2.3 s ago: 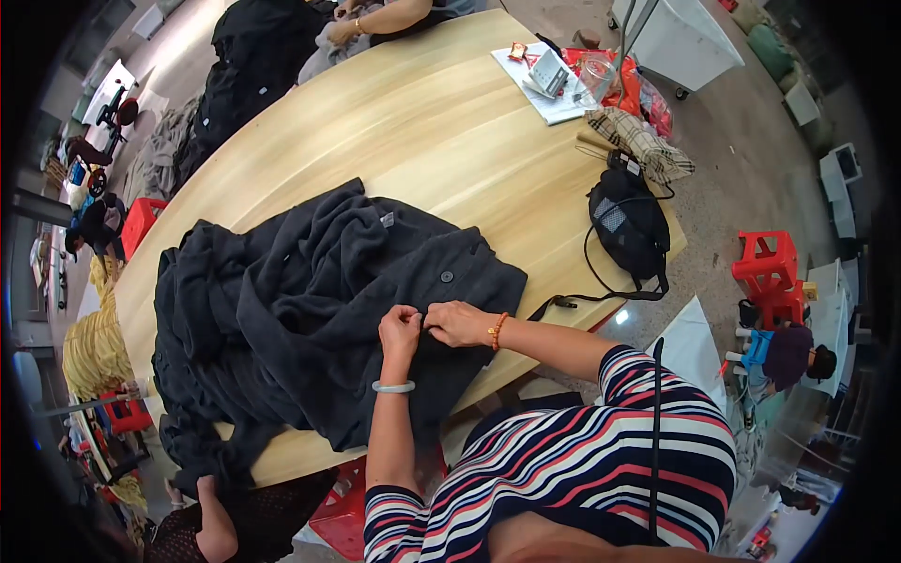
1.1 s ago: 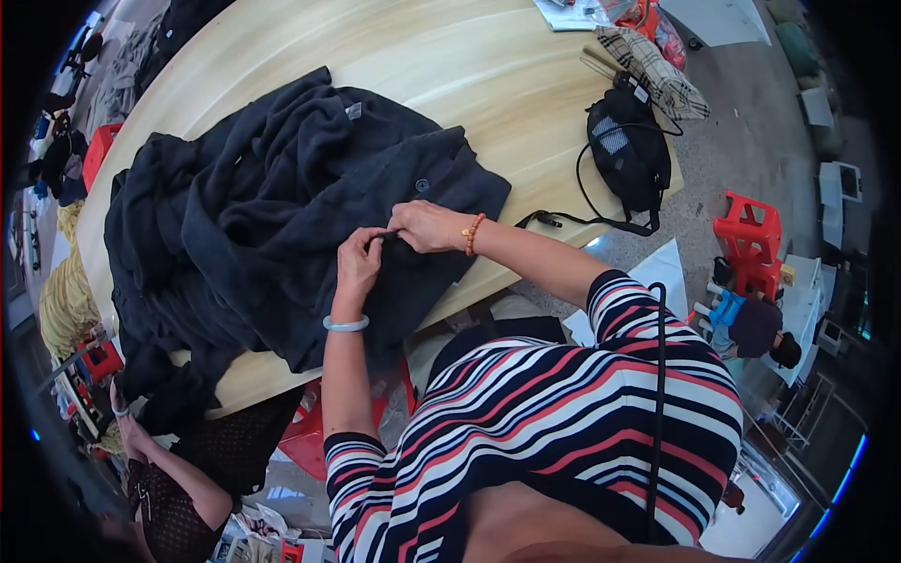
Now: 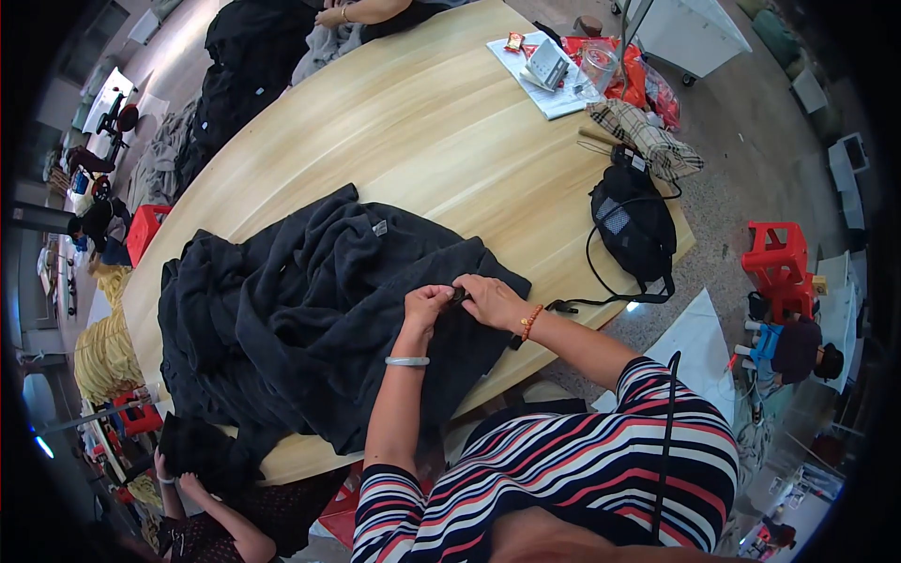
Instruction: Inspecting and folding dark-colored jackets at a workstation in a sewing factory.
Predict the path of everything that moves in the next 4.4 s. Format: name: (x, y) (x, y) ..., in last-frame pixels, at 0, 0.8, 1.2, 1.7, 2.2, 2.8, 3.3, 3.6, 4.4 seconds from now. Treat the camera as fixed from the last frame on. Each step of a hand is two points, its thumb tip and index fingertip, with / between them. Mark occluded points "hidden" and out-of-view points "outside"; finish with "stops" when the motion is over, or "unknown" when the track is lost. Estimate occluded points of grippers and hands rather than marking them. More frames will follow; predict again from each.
dark charcoal buttoned cardigan: (387, 310) (387, 309) (387, 315) (398, 316) (395, 311) (397, 313) (398, 319) (383, 330) (388, 342)
left hand: (451, 292)/(452, 292) (449, 306)/(452, 299) (442, 304)/(445, 300) (442, 304)/(437, 303) (479, 275)/(476, 269) (488, 281)/(487, 281) (487, 298)/(490, 294) (490, 307)/(492, 302) (499, 427)/(504, 412)
right hand: (464, 302)/(460, 287) (463, 312)/(462, 300) (465, 312)/(456, 306) (492, 302)/(494, 296) (498, 290)/(496, 285) (496, 291)/(494, 274) (509, 300)/(498, 293) (514, 303)/(504, 301) (468, 377)/(417, 362)

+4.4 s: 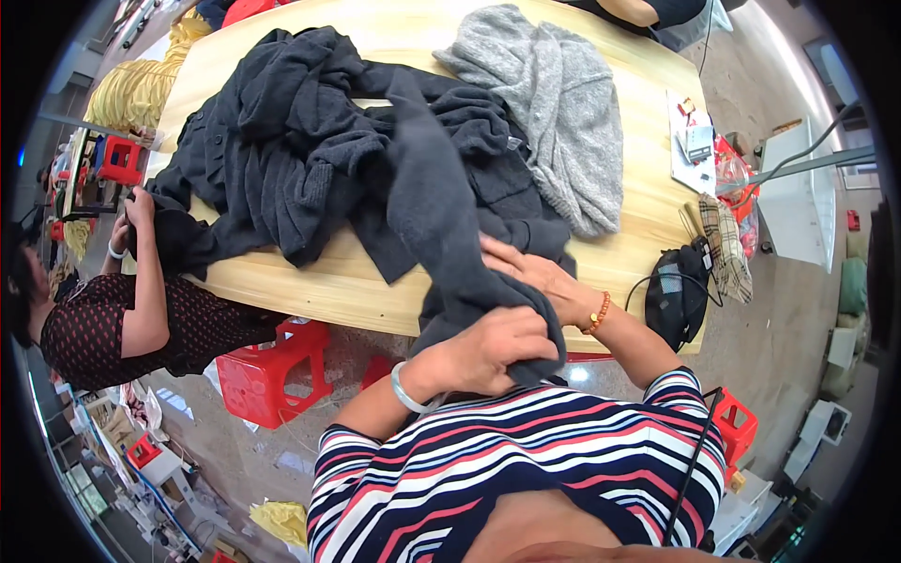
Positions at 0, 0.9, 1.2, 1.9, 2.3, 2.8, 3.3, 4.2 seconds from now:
dark charcoal buttoned cardigan: (472, 225) (441, 136) (441, 136) (441, 136) (441, 136) (441, 136) (441, 136) hidden
dark charcoal buttoned cardigan: (296, 134) (296, 134) (276, 145) (314, 168) (355, 151) (401, 171) (438, 192) (470, 119)
left hand: (524, 363)/(548, 350) (326, 246)/(278, 223) (321, 253)/(313, 236) (282, 149)/(254, 119) (428, 268)/(438, 248) (421, 314)/(424, 293) (442, 329)/(467, 310) outside

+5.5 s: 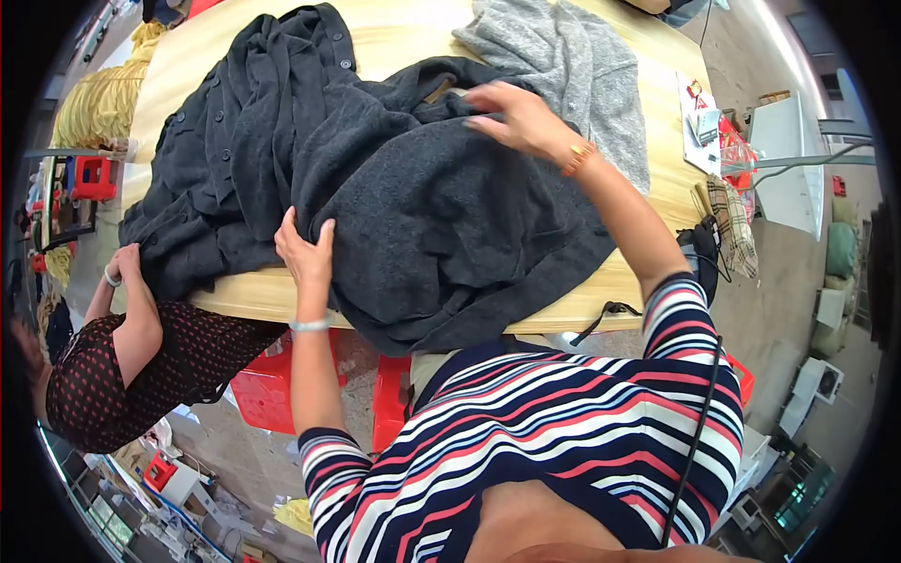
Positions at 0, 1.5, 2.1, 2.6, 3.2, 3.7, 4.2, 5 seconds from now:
dark charcoal buttoned cardigan: (429, 218) (451, 219) (440, 227) (498, 208) (459, 211) (473, 229) (469, 234) (457, 204)
left hand: (326, 224)/(297, 213) (385, 241)/(382, 228) (209, 189)/(206, 177) (241, 269)/(244, 255) (455, 322)/(449, 302) (465, 328)/(459, 302) (408, 328)/(409, 320) (426, 308)/(419, 300)
right hand: (476, 131)/(470, 102) (457, 197)/(436, 161) (450, 123)/(434, 109) (620, 72)/(602, 40) (599, 245)/(596, 232) (624, 237)/(620, 232) (632, 226)/(626, 221) (440, 303)/(435, 296)

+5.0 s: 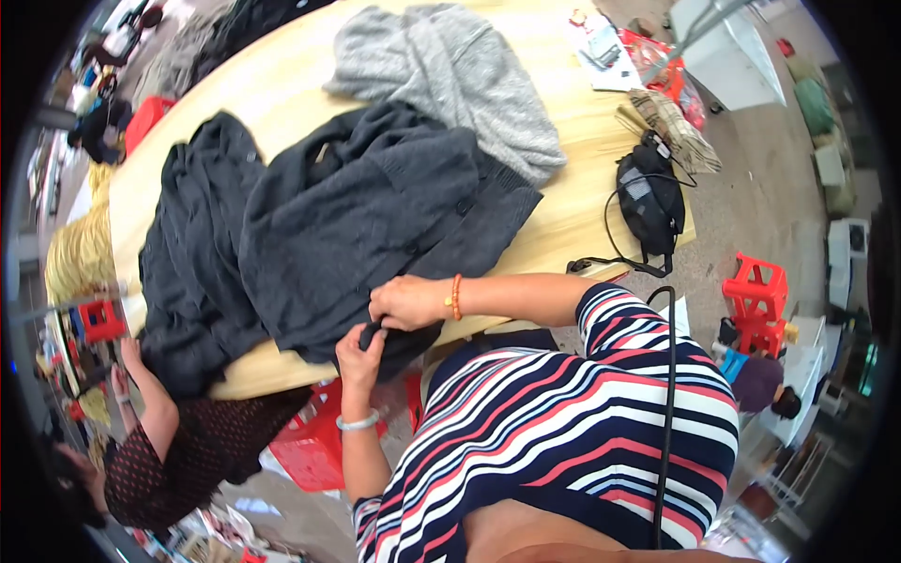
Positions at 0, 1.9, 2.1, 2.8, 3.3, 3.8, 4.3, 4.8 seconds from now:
left hand: (382, 332)/(376, 327) (365, 308)/(364, 292) (359, 299)/(362, 293) (355, 298)/(363, 294) (351, 292)/(349, 287) (352, 296)/(351, 292) (351, 303)/(347, 300) (406, 293)/(403, 272)
right hand: (387, 324)/(383, 319) (380, 302)/(380, 294) (384, 301)/(379, 296) (397, 295)/(398, 288) (426, 279)/(423, 272) (370, 299)/(375, 291) (414, 280)/(412, 265) (417, 287)/(412, 276)

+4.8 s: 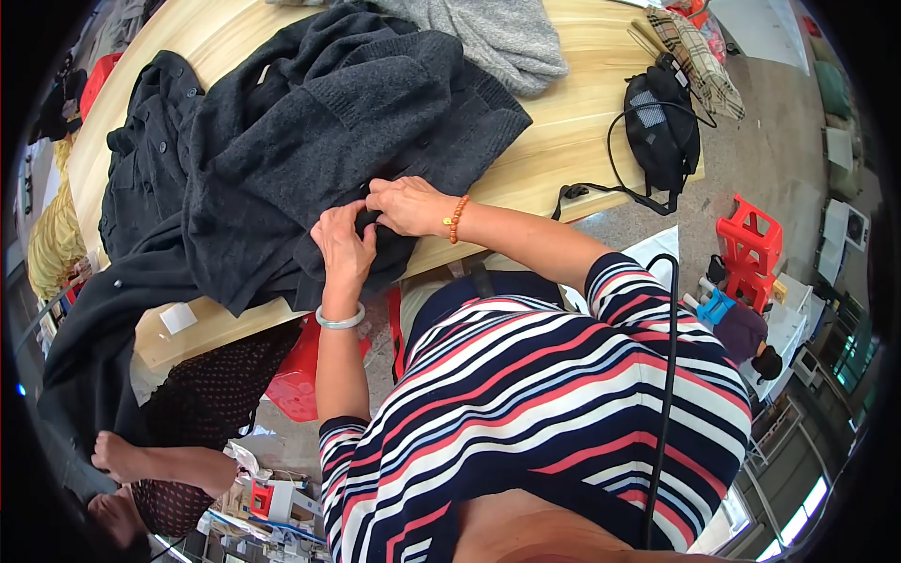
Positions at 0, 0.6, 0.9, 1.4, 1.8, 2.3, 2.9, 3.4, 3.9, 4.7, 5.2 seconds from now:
left hand: (370, 227)/(363, 204) (359, 198)/(350, 180) (362, 167)/(355, 171) (372, 192)/(371, 186) (366, 203)/(369, 196) (362, 204)/(366, 198) (424, 147)/(422, 133) (423, 151)/(423, 153) (420, 169)/(423, 156) (374, 178)/(368, 172) (416, 129)/(415, 119)
right hand: (382, 219)/(375, 207) (387, 213)/(385, 205) (388, 210)/(386, 200) (386, 203)/(385, 188) (390, 202)/(379, 193) (393, 204)/(386, 200) (449, 179)/(450, 177) (437, 164)/(438, 149) (440, 168)/(437, 158) (449, 178)/(450, 172) (469, 174)/(469, 169)

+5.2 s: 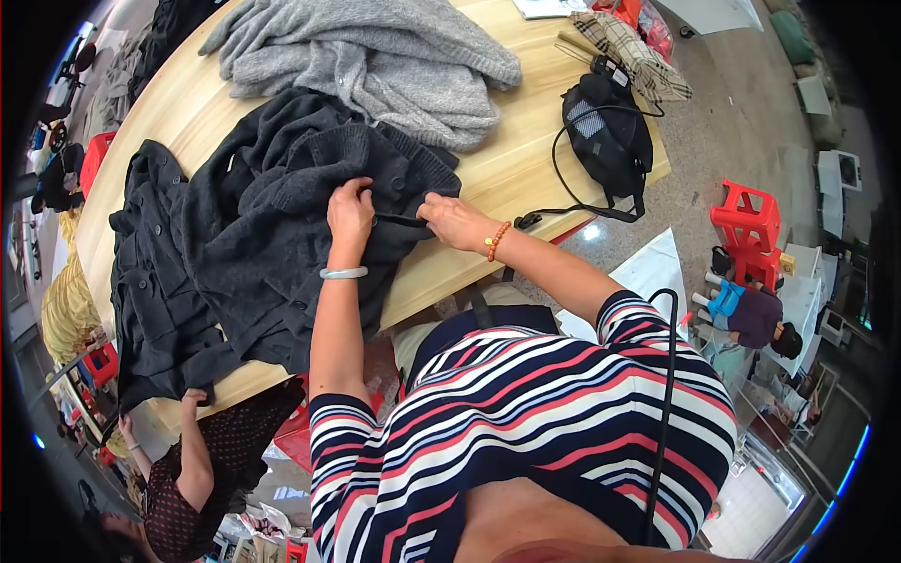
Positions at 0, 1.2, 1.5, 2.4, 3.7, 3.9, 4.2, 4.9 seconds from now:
dark charcoal buttoned cardigan: (303, 218) (307, 224) (303, 234) (296, 239) (291, 257) stops
left hand: (370, 190)/(368, 181) (428, 194)/(431, 186) (422, 201)/(426, 197) unknown
right hand: (425, 223)/(426, 218) (437, 191)/(430, 176) (447, 202)/(434, 194) (418, 190)/(413, 174) (393, 283)/(385, 271) (412, 279)/(403, 270) (400, 284)/(393, 274) (391, 284)/(386, 271)

